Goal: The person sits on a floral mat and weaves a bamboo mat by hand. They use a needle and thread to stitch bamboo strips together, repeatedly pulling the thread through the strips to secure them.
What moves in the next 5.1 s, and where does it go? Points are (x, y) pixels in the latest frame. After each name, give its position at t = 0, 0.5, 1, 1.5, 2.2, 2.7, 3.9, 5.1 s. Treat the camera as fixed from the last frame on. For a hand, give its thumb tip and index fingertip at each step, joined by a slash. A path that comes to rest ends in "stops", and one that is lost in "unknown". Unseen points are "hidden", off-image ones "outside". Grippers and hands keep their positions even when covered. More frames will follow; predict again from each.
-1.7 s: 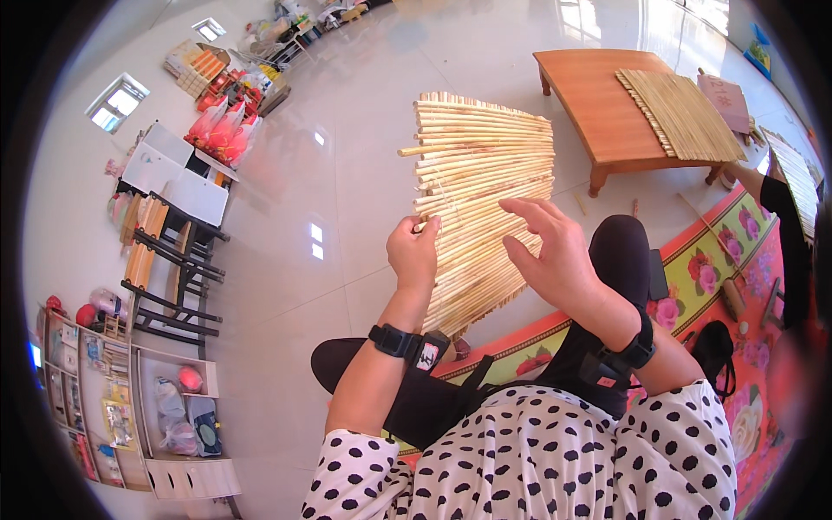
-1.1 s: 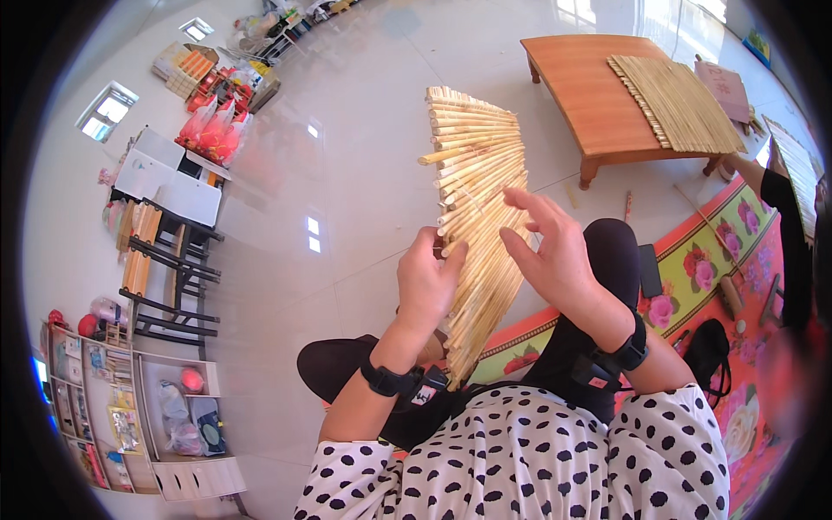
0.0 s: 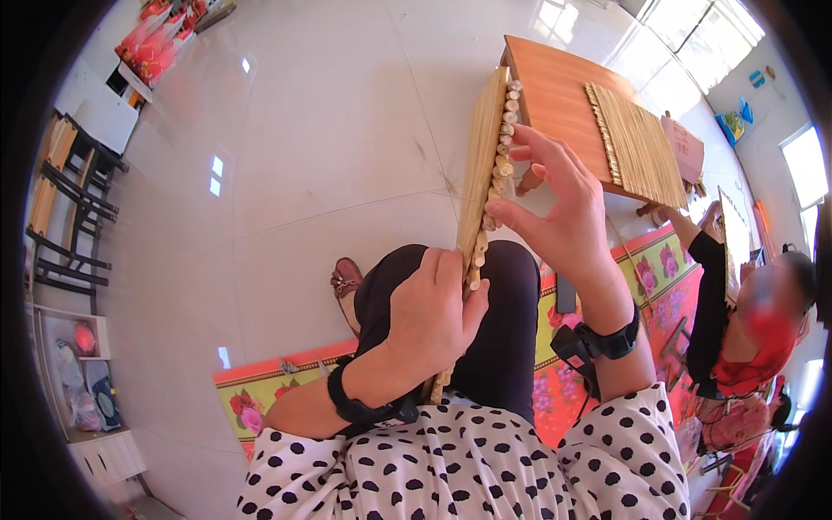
bamboo strip mat: (478, 214) (471, 196) (473, 183) (459, 207) (476, 211) (487, 217) (494, 209) (482, 217)
needle with thread: hidden hidden hidden hidden hidden hidden (387, 181) (403, 177)
left hand: (484, 286)/(461, 269) (457, 216)/(471, 211) (468, 195)/(481, 204) (408, 183)/(416, 188) (432, 197)/(424, 198) (426, 204)/(424, 209) (363, 205)/(372, 195) (404, 170)/(408, 176)
right hand: (487, 206)/(514, 127) (533, 157)/(544, 106) (521, 167)/(480, 147) (517, 175)/(454, 146) (483, 168)/(444, 147) (477, 175)/(485, 165) (464, 167)/(496, 159) (488, 191)/(452, 155)

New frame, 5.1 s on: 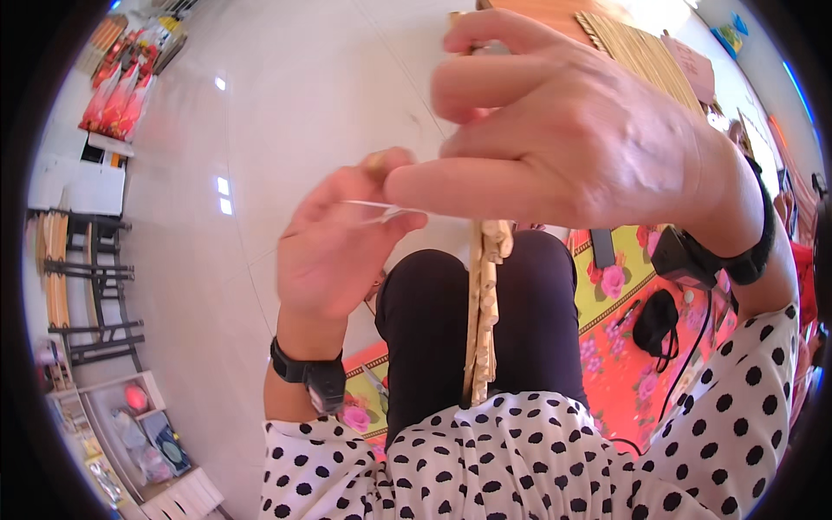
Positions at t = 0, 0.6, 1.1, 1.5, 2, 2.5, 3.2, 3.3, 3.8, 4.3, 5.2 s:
bamboo strip mat: (486, 247) (490, 268) (489, 278) (493, 275) (459, 171) (443, 163) (442, 160) (439, 158) (439, 161) (442, 164) (448, 161)
left hand: (369, 194)/(377, 199) (308, 128)/(315, 148) (288, 159)/(298, 180) (305, 200)/(296, 210) (383, 239)/(384, 200) (355, 254)/(348, 231) (363, 288)/(350, 217) (363, 287)/(349, 214) (382, 266)/(367, 192) (390, 228)/(374, 185) (387, 218)/(375, 204)
right hand: (489, 200)/(422, 168) (459, 199)/(437, 179) (431, 195)/(444, 178) (423, 193)/(461, 189) (473, 284)/(468, 204) (445, 299)/(433, 203) (425, 311)/(409, 217) (419, 309)/(401, 216) (423, 306)/(401, 216) (436, 299)/(401, 209) (391, 320)/(421, 203)

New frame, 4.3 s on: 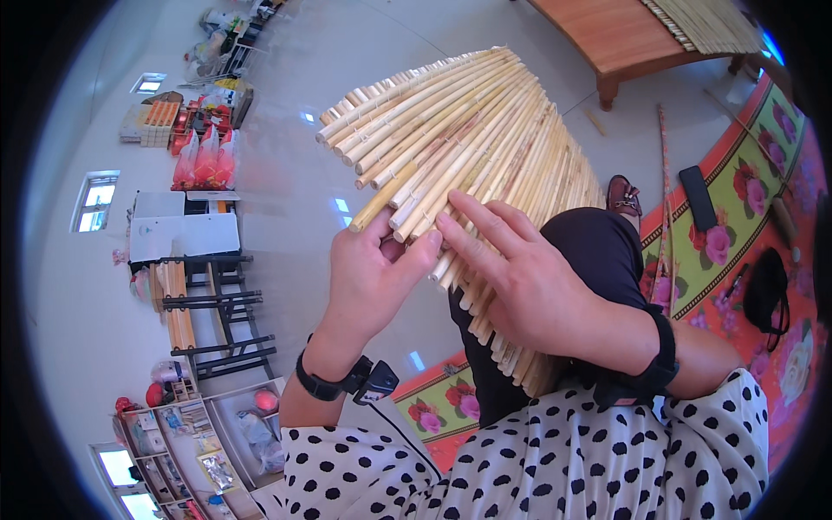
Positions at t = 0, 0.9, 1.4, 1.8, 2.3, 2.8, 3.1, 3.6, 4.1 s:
bamboo strip mat: (474, 169) (471, 167) (468, 195) (502, 220) (483, 237) (479, 209) (487, 214) (498, 217) (493, 221)
left hand: (434, 238)/(423, 201) (417, 233)/(423, 218) (416, 219)/(434, 244) (484, 181)/(491, 193) (481, 216)/(482, 229) (479, 223)/(479, 235) (479, 215)/(480, 232) (390, 266)/(411, 227) (499, 234)/(493, 222)
right hand: (501, 291)/(443, 219) (453, 313)/(458, 210) (454, 274)/(475, 220) (500, 205)/(516, 188) (486, 223)/(501, 203) (494, 222)/(513, 211) (499, 214)/(525, 222) (506, 196)/(562, 218) (503, 196)/(562, 220)

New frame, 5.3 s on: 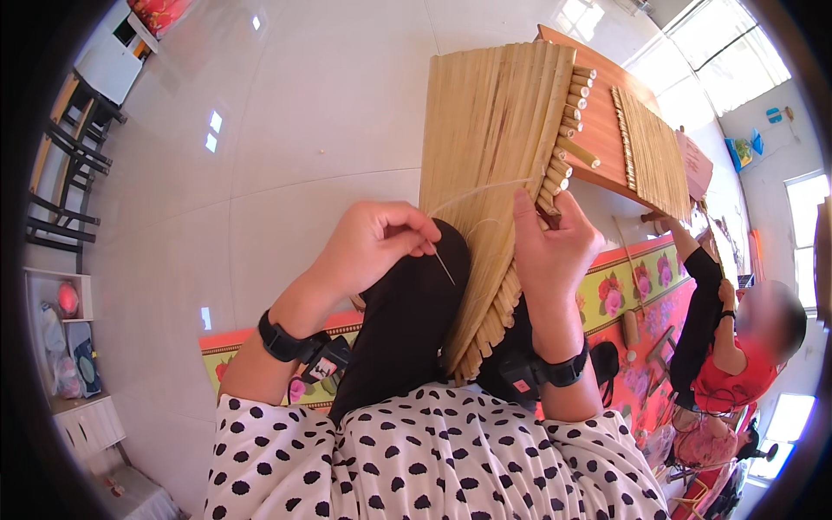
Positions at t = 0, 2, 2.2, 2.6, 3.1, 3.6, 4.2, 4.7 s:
bamboo strip mat: (491, 195) (520, 160) (515, 172) (517, 171) (511, 169) (517, 152) (518, 165) (517, 165)
needle with thread: (443, 266) hidden hidden hidden hidden hidden (479, 181) hidden
right hand: (518, 190)/(549, 227) (488, 199)/(509, 198) (470, 196)/(493, 197) (473, 190)/(495, 191) (466, 189)/(488, 190) (486, 194)/(513, 180) (524, 206)/(548, 201) (523, 206)/(549, 202)

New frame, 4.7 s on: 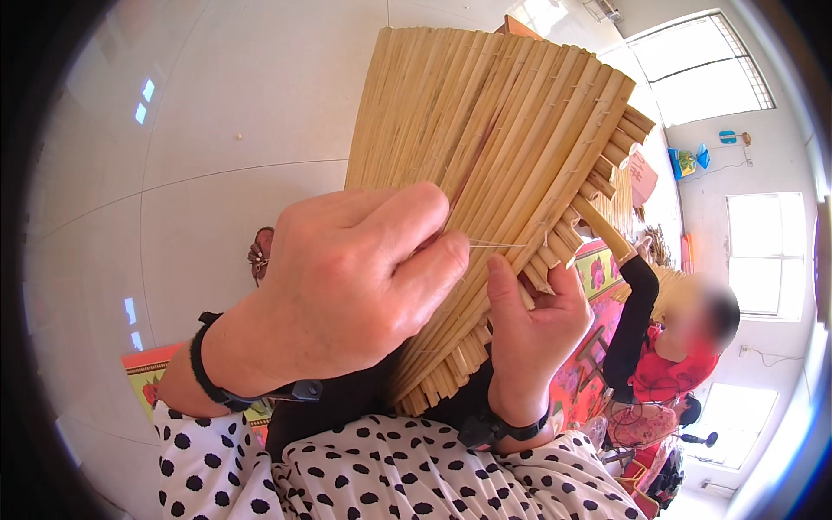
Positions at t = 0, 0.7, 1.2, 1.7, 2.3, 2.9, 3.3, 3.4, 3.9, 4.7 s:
bamboo strip mat: (484, 201) (483, 202) (475, 208) (452, 175) (471, 162) (469, 163) (456, 161) (447, 153) (463, 163) (451, 157)
left hand: (414, 261)/(444, 236) (414, 261)/(442, 238) (431, 228)/(413, 245) (355, 228)/(367, 222) (324, 223)/(345, 210) (338, 216)/(350, 207) (355, 221)/(359, 214) (360, 221)/(361, 215) (355, 215)/(353, 211) (360, 193)/(382, 110)
right hand: (487, 256)/(518, 251) (483, 256)/(513, 252) (465, 252)/(494, 247) (424, 247)/(460, 224) (407, 280)/(461, 221) (405, 292)/(459, 215) (393, 293)/(450, 210) (385, 296)/(447, 207) (395, 289)/(460, 210) (390, 264)/(450, 193)

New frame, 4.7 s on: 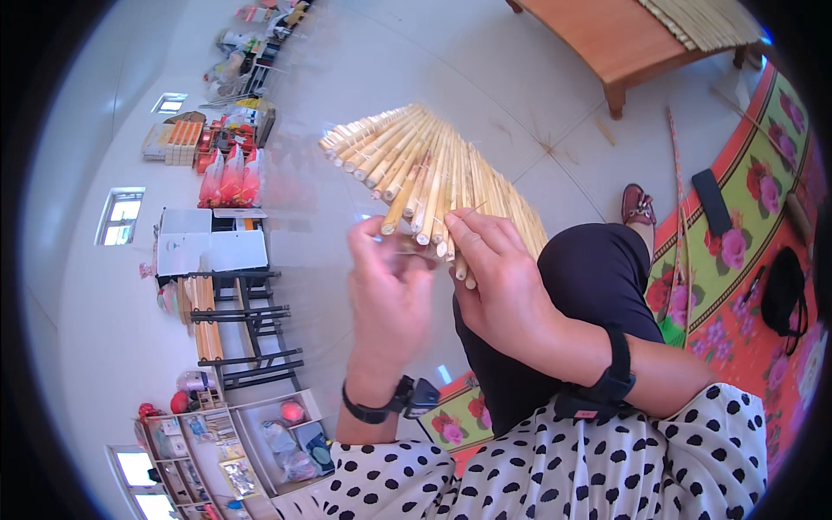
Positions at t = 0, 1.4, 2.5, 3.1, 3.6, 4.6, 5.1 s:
bamboo strip mat: (442, 192) (470, 203) (536, 251) (547, 268) (538, 263) stops
needle with thread: hidden hidden hidden (546, 273) (523, 292) (478, 327) (556, 298)
left hand: (404, 256)/(377, 220) (492, 219)/(451, 198) (584, 418)/(588, 377) (541, 319)/(532, 290) (588, 290)/(578, 277) (503, 322)/(496, 317) (561, 313)/(546, 325)
right hand: (465, 275)/(452, 216) (494, 117)/(507, 117) (603, 222)/(629, 221) (596, 254)/(617, 264) (590, 251)/(611, 271) (587, 272)/(626, 286) (583, 282)/(626, 293)

